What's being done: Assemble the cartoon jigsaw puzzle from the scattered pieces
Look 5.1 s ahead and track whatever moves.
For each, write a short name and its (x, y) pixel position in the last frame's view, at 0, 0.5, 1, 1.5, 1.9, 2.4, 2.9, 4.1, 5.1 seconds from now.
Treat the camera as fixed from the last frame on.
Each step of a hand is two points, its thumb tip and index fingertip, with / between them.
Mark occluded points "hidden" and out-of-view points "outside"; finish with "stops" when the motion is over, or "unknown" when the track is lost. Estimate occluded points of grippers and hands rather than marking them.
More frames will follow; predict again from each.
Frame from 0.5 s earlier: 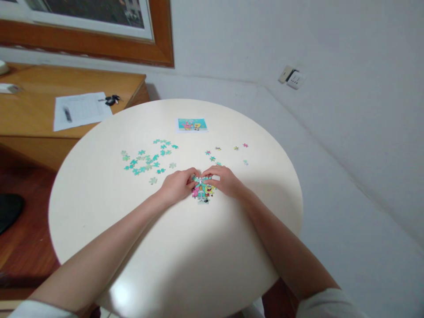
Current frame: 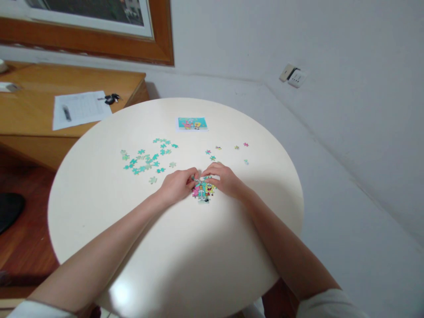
teal jigsaw piece: (198, 177) (199, 179) (200, 174) (199, 170) (199, 174) (201, 171) (187, 168) (194, 176) (190, 177)
left hand: (193, 183)/(196, 183) (195, 182)/(196, 183) (196, 178)/(195, 181) (195, 171)/(190, 181) (200, 177)/(195, 187) (197, 172)/(194, 178) (182, 173)/(188, 171) (192, 180)/(189, 184) (186, 190)/(188, 189)
right hand: (204, 180)/(201, 180) (209, 178)/(204, 179) (209, 175)/(208, 177) (204, 173)/(207, 173) (200, 176)/(205, 175) (203, 173)/(206, 170) (225, 170)/(222, 168) (208, 178)/(212, 179) (220, 186)/(217, 185)

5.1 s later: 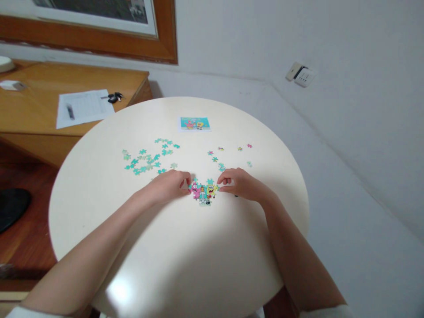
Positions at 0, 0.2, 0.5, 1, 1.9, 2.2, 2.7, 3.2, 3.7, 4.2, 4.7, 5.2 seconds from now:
teal jigsaw piece: (191, 178) (191, 179) (190, 180) (189, 181) hidden hidden hidden hidden (184, 174) (185, 172) (177, 170) (174, 170)
left hand: (187, 192)/(189, 191) (187, 192)/(188, 190) (188, 192)/(185, 192) (188, 192)/(184, 192) (185, 189)/(194, 195) (186, 191)/(194, 198) (186, 191)/(195, 198) (187, 186)/(200, 182) (185, 176)/(192, 170) (186, 175)/(191, 169) (182, 166)/(184, 161) (182, 160)/(186, 159)
right hand: (222, 188)/(219, 187) (221, 187)/(218, 187) (220, 186)/(217, 186) (219, 187)/(216, 186) (219, 187)/(216, 186) (219, 187)/(216, 186) (219, 186)/(216, 186) (219, 187)/(216, 185) (219, 186)/(216, 185) (219, 186)/(217, 186) (221, 181)/(220, 184) (221, 179)/(220, 184)

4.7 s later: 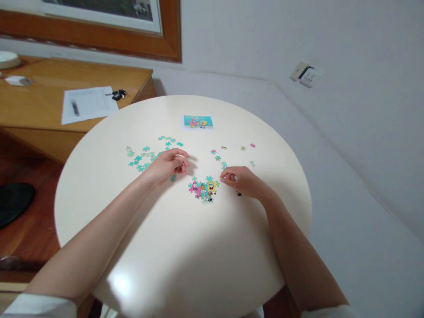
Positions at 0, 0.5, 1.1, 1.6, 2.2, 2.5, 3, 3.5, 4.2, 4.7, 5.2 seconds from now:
teal jigsaw piece: (180, 168) (177, 168) (180, 170) (187, 176) (199, 169) (197, 170) (190, 177) (192, 178) stops
left hand: (185, 164)/(187, 159) (185, 158)/(189, 157) (184, 172)/(189, 158) (188, 152)/(199, 158) (199, 167)/(200, 167) (202, 174)/(197, 173) (190, 179)/(188, 182) stops
right hand: (223, 180)/(222, 183) (224, 178)/(222, 183) (226, 172)/(225, 175) (200, 174)/(194, 170) (202, 169)/(203, 176) (201, 170)/(203, 178) (210, 169)/(211, 175) (210, 169)/(211, 176) (210, 169)/(210, 176) (210, 169)/(211, 176) (215, 168)/(215, 173)

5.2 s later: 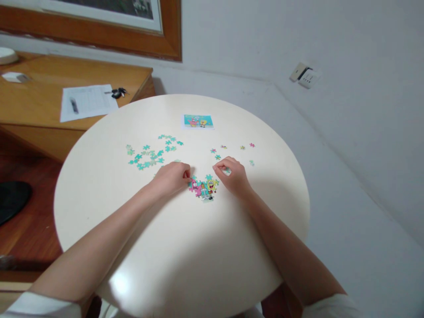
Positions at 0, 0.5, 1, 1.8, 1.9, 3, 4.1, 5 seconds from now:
left hand: (189, 180)/(188, 181) (192, 181)/(186, 181) (193, 180)/(185, 182) (191, 181)/(184, 182) (191, 181)/(184, 182) (191, 181)/(185, 183) (206, 187)/(207, 176) (214, 199)/(217, 182)
right hand: (215, 167)/(215, 172) (209, 185)/(209, 173) (209, 192)/(206, 171) (209, 195)/(205, 173) (209, 195)/(205, 173) (210, 193)/(205, 173) (226, 172)/(215, 173) (241, 162)/(231, 162)

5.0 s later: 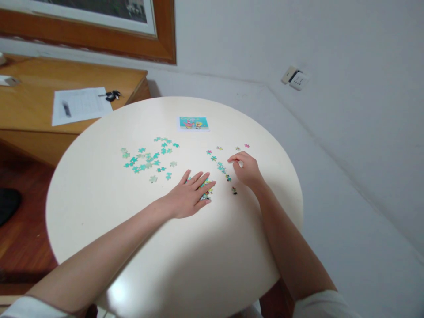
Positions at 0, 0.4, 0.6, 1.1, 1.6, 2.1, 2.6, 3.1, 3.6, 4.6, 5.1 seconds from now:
left hand: (210, 200)/(214, 183) (209, 200)/(214, 184) (210, 200)/(214, 184) (207, 190)/(210, 188) (205, 190)/(209, 189) (203, 190)/(210, 188) (203, 190)/(210, 188) (204, 190)/(210, 189) (205, 188)/(209, 187) (134, 170)/(133, 167) (136, 168)/(137, 166)
right hand: (236, 162)/(227, 163) (235, 162)/(227, 164) (235, 163)/(227, 164) (242, 160)/(234, 158) (252, 158)/(248, 148) (249, 159)/(245, 150) (245, 158)/(239, 153) (243, 160)/(237, 156) (242, 161)/(236, 156) (241, 160)/(235, 157) (241, 160)/(234, 159)

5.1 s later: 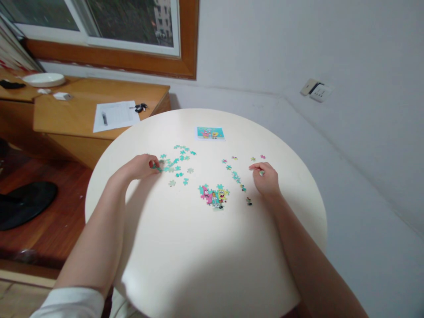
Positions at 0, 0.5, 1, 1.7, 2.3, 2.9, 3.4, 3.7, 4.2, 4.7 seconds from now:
teal and green jigsaw piece: (158, 170) (160, 168) (162, 167) (172, 164) (210, 183) (212, 186) (215, 186) (210, 182) (209, 189) (208, 191)
left hand: (157, 172)/(158, 170) (159, 172)/(159, 171) (159, 172)/(158, 172) (171, 168)/(170, 169) (217, 187)/(211, 183) (220, 191)/(213, 185) (223, 188)/(211, 193) (219, 183)/(207, 187) (211, 190)/(202, 191) (208, 194)/(201, 192)
right hand: (256, 171)/(250, 170) (255, 171)/(249, 170) (254, 171)/(248, 171) (252, 171)/(246, 171) (232, 177)/(224, 178) (214, 188)/(214, 189) (215, 192)/(208, 184) (221, 184)/(217, 180) (225, 184)/(222, 182) (225, 185)/(221, 183)

